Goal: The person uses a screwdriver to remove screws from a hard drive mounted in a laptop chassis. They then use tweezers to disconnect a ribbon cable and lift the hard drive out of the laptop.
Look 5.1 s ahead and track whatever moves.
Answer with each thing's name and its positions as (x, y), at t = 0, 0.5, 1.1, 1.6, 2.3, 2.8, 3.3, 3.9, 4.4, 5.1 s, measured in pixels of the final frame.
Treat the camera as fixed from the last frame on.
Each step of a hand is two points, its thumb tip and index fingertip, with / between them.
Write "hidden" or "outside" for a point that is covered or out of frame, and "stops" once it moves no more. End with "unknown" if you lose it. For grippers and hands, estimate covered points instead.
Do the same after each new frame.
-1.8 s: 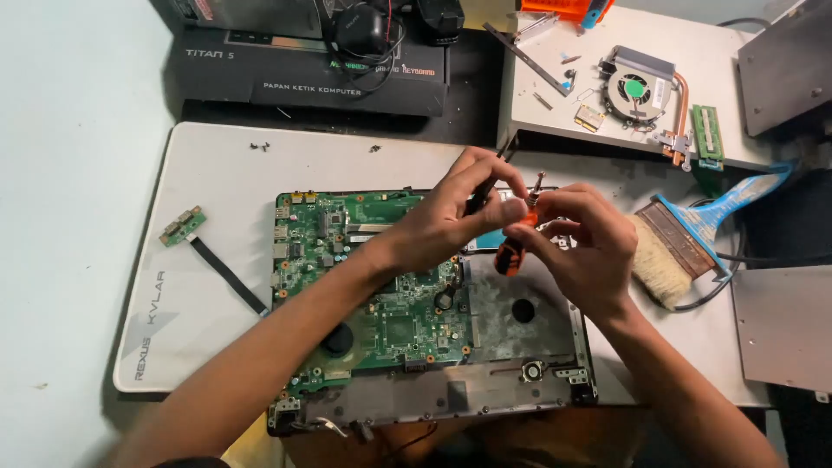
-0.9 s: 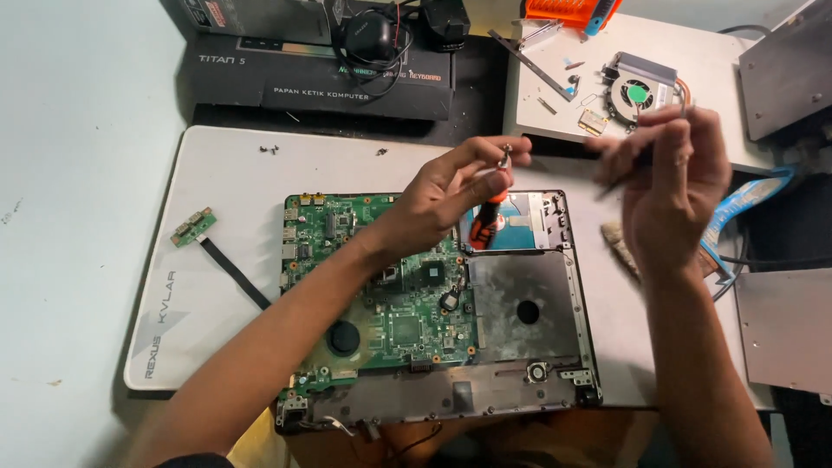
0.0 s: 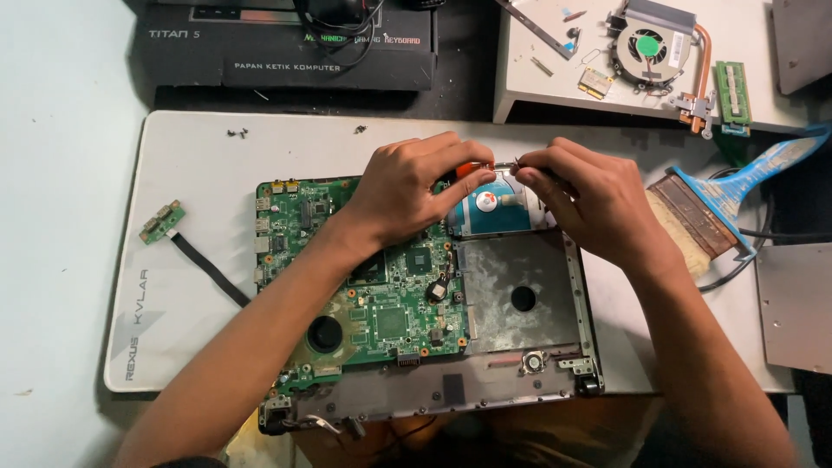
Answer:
orange and black screwdriver: (468, 170) (467, 172) (467, 171) (462, 165) (478, 171) (479, 171) (477, 170) (450, 155) stops
black curved tweezers: (546, 175) (544, 177) (554, 181) (556, 182) (563, 186) (559, 187) (559, 187) hidden hidden hidden
left hand: (489, 173)/(493, 170) (492, 176)/(489, 172) (491, 174)/(487, 171) (486, 167)/(484, 164) (486, 171)/(481, 169) (487, 173)/(486, 169) (485, 170)/(482, 168) (475, 148)/(485, 158) (472, 143)/(482, 162) (484, 169)/(488, 159)
right hand: (524, 169)/(516, 168) (522, 170)/(514, 174) (528, 167)/(516, 170) (523, 169)/(510, 168) (527, 170)/(515, 172) (523, 171)/(514, 174) (527, 170)/(513, 172) (526, 182)/(523, 180) (517, 184)/(521, 187) (515, 179)/(515, 174)

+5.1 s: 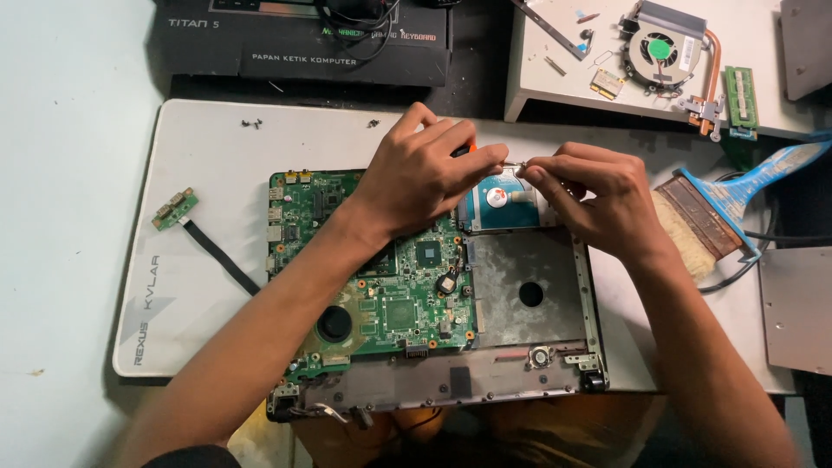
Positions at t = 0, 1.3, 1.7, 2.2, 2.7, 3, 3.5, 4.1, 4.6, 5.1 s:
orange and black screwdriver: (467, 149) (465, 153) (472, 174) (469, 180) (458, 186) (459, 183) (461, 181) (454, 181) stops
black curved tweezers: hidden hidden hidden hidden hidden hidden hidden hidden (545, 189) (525, 183)
left hand: (495, 164)/(500, 154) (499, 166)/(505, 155) (505, 172)/(509, 180) (497, 180)/(495, 185) (490, 187)/(483, 218) (498, 190)/(500, 194) (497, 182)/(480, 193) (495, 185)/(475, 201) (495, 189)/(479, 202) (498, 182)/(483, 196)
right hand: (526, 175)/(526, 171) (530, 164)/(518, 174) (534, 166)/(525, 177) (521, 176)/(512, 188) (520, 189)/(506, 198) (523, 181)/(510, 194) (520, 178)/(512, 194) (522, 183)/(512, 200) (526, 183)/(511, 177) (525, 182)/(506, 181)

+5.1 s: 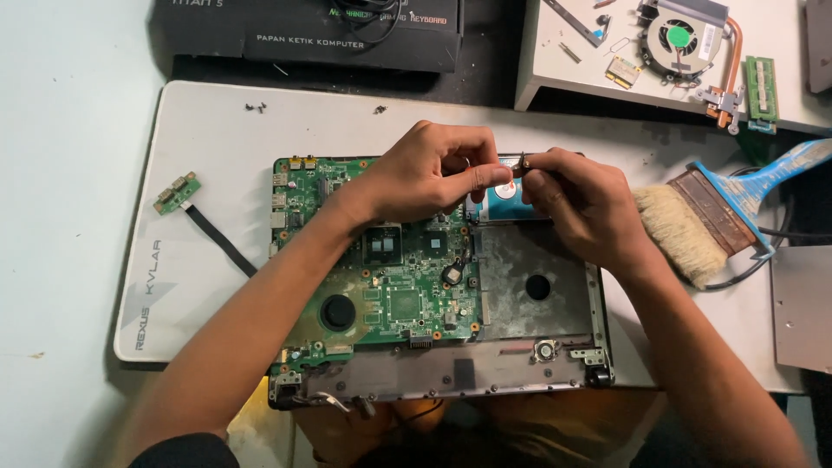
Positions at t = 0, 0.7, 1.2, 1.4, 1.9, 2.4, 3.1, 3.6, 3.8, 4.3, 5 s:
orange and black screwdriver: (463, 165) (464, 163) (463, 160) (465, 158) (467, 160) (466, 162) (468, 159) (479, 175) stops
black curved tweezers: (536, 174) (533, 161) (555, 135) (545, 139) (534, 160) (535, 160) (553, 137) (548, 141) (552, 140) (544, 146) (544, 141)
left hand: (509, 172)/(493, 186) (507, 167)/(493, 184) (509, 163)/(492, 181) (505, 159)/(490, 177) (511, 162)/(492, 180) (511, 169)/(493, 182) (506, 156)/(493, 171) (516, 160)/(511, 179) stops
right hand: (536, 172)/(516, 172) (545, 165)/(525, 168) (561, 154)/(540, 130) (554, 161)/(535, 147) (530, 172)/(537, 154) (533, 171)/(536, 154) (558, 155)/(541, 150) (545, 170)/(536, 162) (552, 172)/(538, 166) (557, 166)/(530, 170) (554, 163)/(535, 169)

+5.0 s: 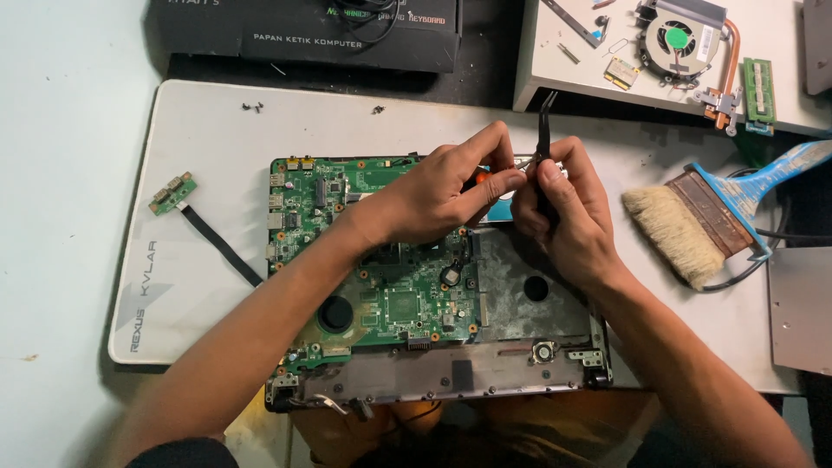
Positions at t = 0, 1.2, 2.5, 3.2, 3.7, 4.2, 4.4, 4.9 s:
orange and black screwdriver: (482, 177) (477, 175) (490, 177) (486, 175) (471, 231) (486, 182) (487, 174) (482, 184)
black curved tweezers: (543, 143) (534, 164) (537, 160) (554, 146) (548, 181) (546, 147) stops
left hand: (519, 171)/(507, 181) (520, 180)/(501, 198) (525, 169)/(523, 194) (531, 175)/(515, 179) (524, 194)/(516, 222) (515, 189)/(510, 170) (515, 175)/(512, 168) (522, 179)/(513, 188)
right hand: (553, 165)/(534, 171) (544, 179)/(530, 174) (551, 179)/(535, 173) (561, 165)/(544, 162) (555, 192)/(540, 186) (558, 161)/(540, 162) (560, 161)/(543, 161) (559, 167)/(544, 169)

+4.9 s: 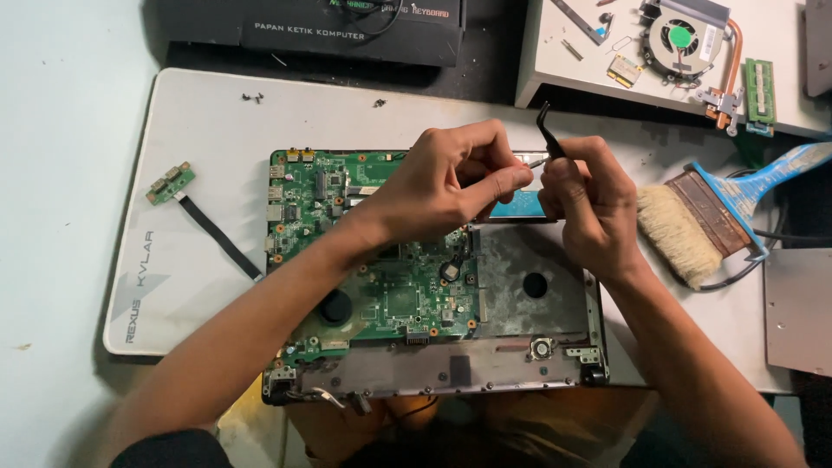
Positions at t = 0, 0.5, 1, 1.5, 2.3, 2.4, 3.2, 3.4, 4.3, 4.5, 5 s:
orange and black screwdriver: (484, 179) (474, 213) (486, 214) (496, 203) (512, 184) (508, 187) (483, 214) (484, 207) (459, 212) (446, 226) (445, 231)
black curved tweezers: (554, 147) (555, 159) (535, 178) (525, 184) (552, 157) (548, 159) (537, 155) (536, 154) (545, 168) (524, 133) (564, 167)
left hand: (524, 175)/(515, 184) (523, 174)/(521, 205) (520, 174)/(501, 219) (525, 187)/(539, 209) (531, 168)/(529, 201) (530, 168)/(521, 209) (523, 164)/(536, 181) (512, 158)/(520, 151) (513, 131)/(512, 144) (494, 108)/(487, 122) (525, 147)/(528, 144)
right hand: (560, 164)/(546, 166) (561, 175)/(545, 173) (547, 185)/(537, 185) (543, 194)/(529, 198) (566, 170)/(548, 167) (566, 171)/(549, 170) (552, 174)/(536, 173) (550, 168)/(532, 169) (533, 189)/(518, 150) (475, 218)/(489, 180) (546, 173)/(531, 152)

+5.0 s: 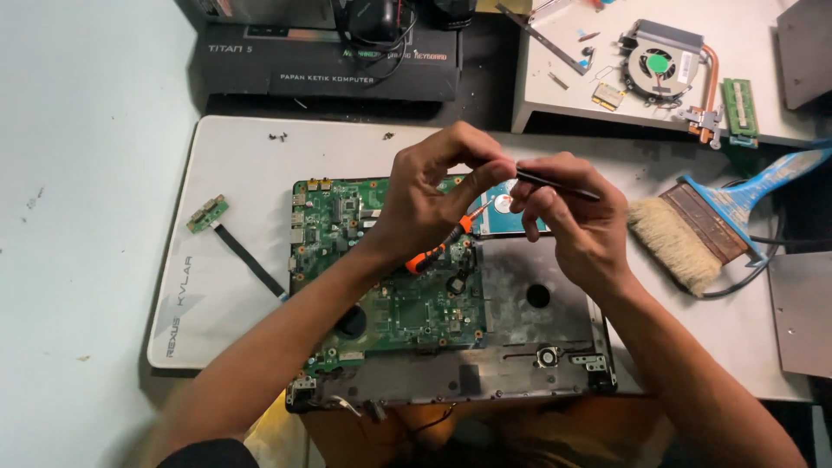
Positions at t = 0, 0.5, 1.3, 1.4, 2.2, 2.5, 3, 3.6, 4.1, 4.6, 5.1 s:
orange and black screwdriver: (445, 242) (445, 242) (509, 213) (539, 187) (541, 187) (537, 185) (544, 196) (547, 192) (544, 193) (538, 191) (533, 186)
black curved tweezers: (549, 182) (536, 185) (477, 84) (479, 84) (504, 109) (514, 131) (522, 137) (535, 144) (526, 137) (518, 132) (518, 131)
left hand: (510, 166)/(513, 164) (505, 190)/(507, 190) (462, 128)/(462, 130) (464, 132)/(461, 128) (479, 146)/(482, 145) (484, 152)/(486, 150) (487, 159)/(510, 152) (488, 164)/(511, 155) (483, 157)/(502, 150) stops
right hand: (535, 189)/(522, 171) (523, 183)/(522, 181) (500, 234)/(493, 211) (536, 207)/(543, 156) (536, 194)/(538, 171) (533, 191)/(531, 176) (532, 188)/(533, 171) (527, 199)/(539, 162) (555, 169)/(522, 194) (551, 175)/(519, 169) (547, 186)/(528, 150)

